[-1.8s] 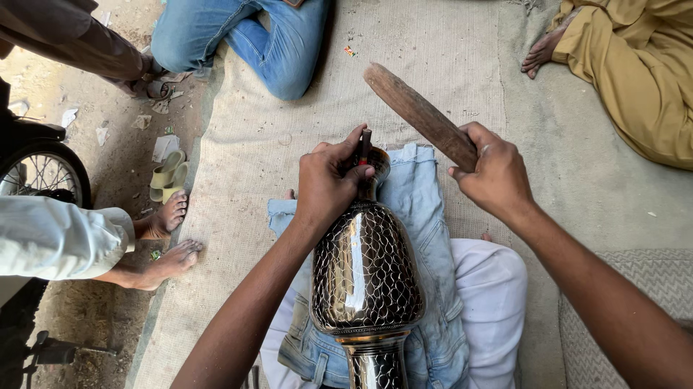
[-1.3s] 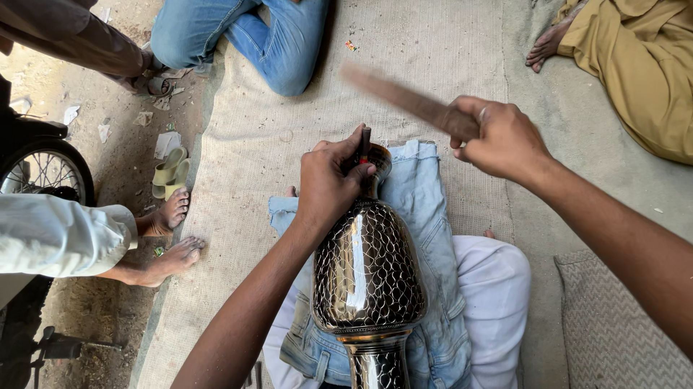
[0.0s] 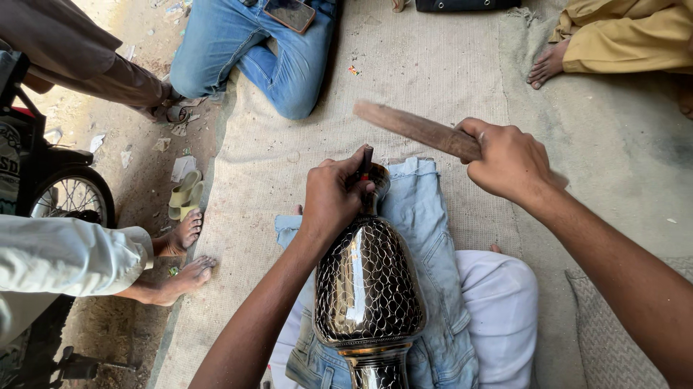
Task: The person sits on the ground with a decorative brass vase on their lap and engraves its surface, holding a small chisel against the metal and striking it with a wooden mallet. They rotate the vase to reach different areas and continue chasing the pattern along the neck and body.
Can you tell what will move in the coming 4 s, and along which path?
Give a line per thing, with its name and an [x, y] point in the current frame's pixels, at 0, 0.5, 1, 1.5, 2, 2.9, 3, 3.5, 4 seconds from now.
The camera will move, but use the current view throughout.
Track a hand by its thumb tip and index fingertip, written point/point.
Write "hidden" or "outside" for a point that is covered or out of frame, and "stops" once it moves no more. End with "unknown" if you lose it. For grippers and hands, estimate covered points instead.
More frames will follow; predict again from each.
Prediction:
small metal chisel with red band: [366, 164] [385, 167] [392, 178] [370, 166] [368, 164] [343, 167] [340, 167] [336, 170] [348, 166]
wooden stick mallet: [446, 139] [433, 163] [455, 183] [449, 174] [443, 144] [429, 138] [410, 117] [418, 122] [432, 136]
left hand: [371, 186]/[366, 146] [376, 183]/[391, 153] [380, 193]/[400, 172] [369, 186]/[373, 143] [366, 184]/[369, 148] [355, 184]/[337, 149] [354, 185]/[333, 151] [353, 188]/[329, 155] [360, 189]/[350, 148]
right hand: [483, 163]/[464, 143] [464, 192]/[447, 177] [453, 225]/[459, 197] [460, 212]/[461, 191] [450, 188]/[446, 159] [455, 143]/[425, 132] [438, 131]/[425, 122] [431, 120]/[411, 120] [457, 140]/[432, 132]

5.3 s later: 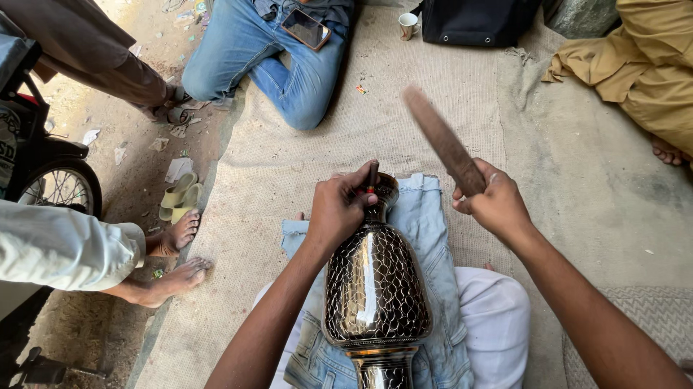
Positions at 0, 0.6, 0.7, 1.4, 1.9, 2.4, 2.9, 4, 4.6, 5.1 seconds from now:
small metal chisel with red band: [372, 178] [385, 176] [388, 177] [395, 179] [393, 177] [390, 178] [337, 167] [366, 173] [380, 176] [380, 178]
wooden stick mallet: [453, 153] [459, 179] [463, 182] [457, 169] [453, 186] [445, 172] [469, 184] [444, 147] [450, 176] [460, 175]
left hand: [375, 198]/[375, 165] [385, 197]/[386, 157] [389, 197]/[388, 157] [389, 196]/[400, 161] [388, 196]/[397, 162] [386, 199]/[393, 161] [349, 181]/[335, 154] [370, 193]/[367, 159] [374, 198]/[385, 160] [379, 198]/[388, 162]
right hand: [457, 201]/[454, 173] [473, 205]/[467, 182] [486, 206]/[473, 182] [478, 202]/[467, 178] [475, 203]/[461, 186] [473, 196]/[459, 184] [445, 215]/[457, 199] [443, 191]/[441, 168] [467, 217]/[466, 200] [455, 222]/[452, 194]

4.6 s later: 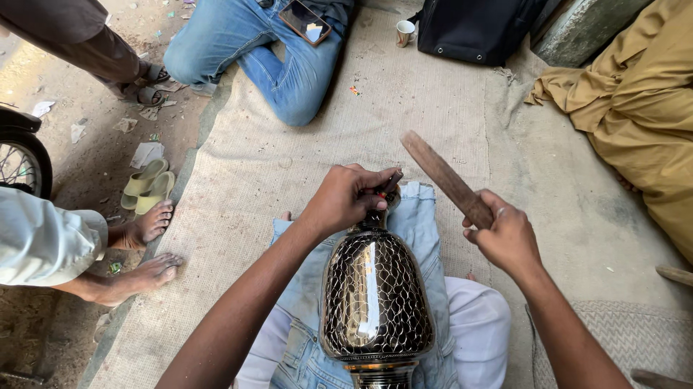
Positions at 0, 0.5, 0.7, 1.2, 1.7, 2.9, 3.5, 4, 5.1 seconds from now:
small metal chisel with red band: [391, 184] [390, 186] [398, 191] [398, 208] [392, 219] [381, 192] [371, 186] [389, 195] [388, 197]
wooden stick mallet: [455, 188] [465, 188] [453, 209] [471, 235] [479, 259] [511, 175] [465, 170] [458, 208] [460, 210]
left hand: [383, 205]/[399, 167] [387, 206]/[400, 169] [383, 206]/[408, 180] [386, 223]/[412, 200] [381, 228]/[407, 218] [374, 211]/[389, 181] [370, 208]/[375, 174] [380, 216]/[398, 184] [378, 218]/[399, 188]
right hand: [470, 231]/[469, 213] [456, 235]/[455, 206] [455, 247]/[455, 222] [453, 258]/[469, 241] [453, 256]/[475, 245] [470, 222]/[487, 203] [442, 219]/[449, 199] [465, 250]/[466, 233] [459, 245]/[467, 219]

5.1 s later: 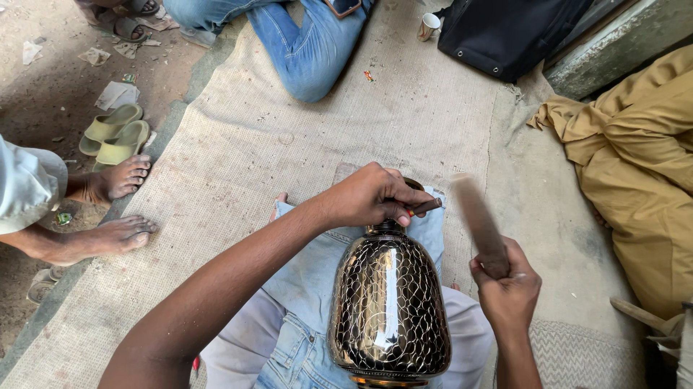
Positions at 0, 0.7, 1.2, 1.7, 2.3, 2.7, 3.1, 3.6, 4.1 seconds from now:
small metal chisel with red band: [423, 206] [418, 222] [413, 226] [410, 226] [314, 229] [317, 229] [367, 176] [414, 182] [414, 182]
wooden stick mallet: [482, 229] [563, 278] [476, 254] [567, 311] [528, 279] [535, 294] [534, 262] [503, 188] [484, 157]
left hand: [408, 227]/[437, 199] [401, 234]/[433, 218] [399, 231]/[423, 229] [397, 232]/[424, 228] [328, 241]/[314, 215] [335, 249]/[321, 216] [379, 197]/[366, 160] [417, 208]/[419, 166] [416, 210]/[419, 165]
right hand: [474, 264]/[487, 239] [482, 271]/[511, 260] [492, 270]/[495, 261] [502, 269]/[521, 270] [455, 290]/[479, 280] [451, 294]/[483, 294] [464, 277]/[490, 266] [484, 240]/[506, 211] [496, 215]/[492, 187]

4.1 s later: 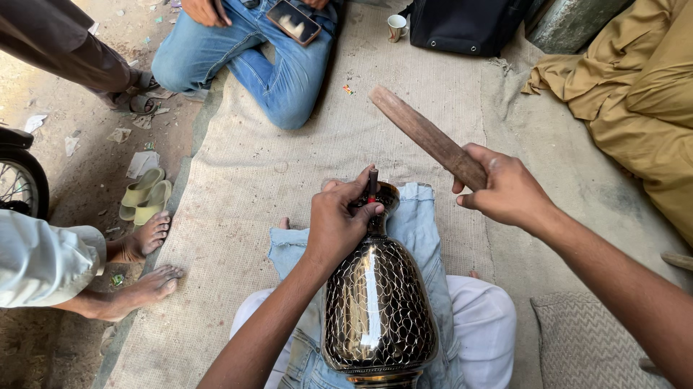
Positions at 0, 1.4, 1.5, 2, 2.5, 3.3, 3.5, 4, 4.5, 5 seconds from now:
small metal chisel with red band: [372, 186] [365, 184] [366, 185] [376, 184] [380, 184] [355, 183] [354, 183] [378, 183] stops
wooden stick mallet: [439, 146] [440, 157] [443, 159] [446, 144] [461, 151] [455, 147] [428, 123] [471, 163] [451, 152] [450, 153]
left hand: [381, 210]/[373, 169] [377, 206]/[363, 173] [378, 207]/[362, 169] [384, 205]/[381, 170] [382, 203]/[384, 175] [368, 201]/[350, 168] [369, 200]/[350, 169] [386, 204]/[380, 167] stops
right hand: [463, 198]/[454, 172] [472, 167]/[450, 164] [472, 173]/[453, 163] [476, 184]/[462, 165] [467, 192]/[456, 156] [485, 162]/[454, 140] [459, 157]/[443, 143] [501, 183]/[471, 157] [479, 184]/[460, 153] [475, 193]/[463, 161]

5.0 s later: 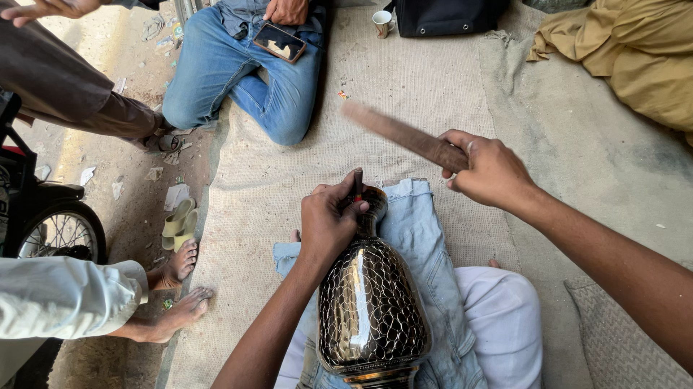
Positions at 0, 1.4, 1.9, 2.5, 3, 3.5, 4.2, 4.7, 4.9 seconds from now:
small metal chisel with red band: [357, 187] [358, 186] [383, 187] [380, 187] [373, 186] [365, 184] [362, 186] [355, 185] [356, 184]
wooden stick mallet: [424, 144] [439, 153] [457, 190] [450, 181] [433, 188] [437, 166] [430, 181] [427, 148] [429, 150]
left hand: [365, 204]/[356, 174] [366, 204]/[360, 172] [374, 199]/[393, 173] [374, 199]/[387, 174] [365, 199]/[376, 172] [366, 202]/[368, 172] [365, 203]/[365, 177] [360, 204]/[360, 177] [360, 202]/[360, 182]
right hand: [456, 180]/[440, 149] [477, 174]/[451, 150] [483, 218]/[472, 194] [449, 222]/[451, 188] [453, 221]/[445, 199] [443, 209]/[442, 172] [453, 206]/[440, 189] [434, 198]/[429, 162] [435, 199]/[430, 162]

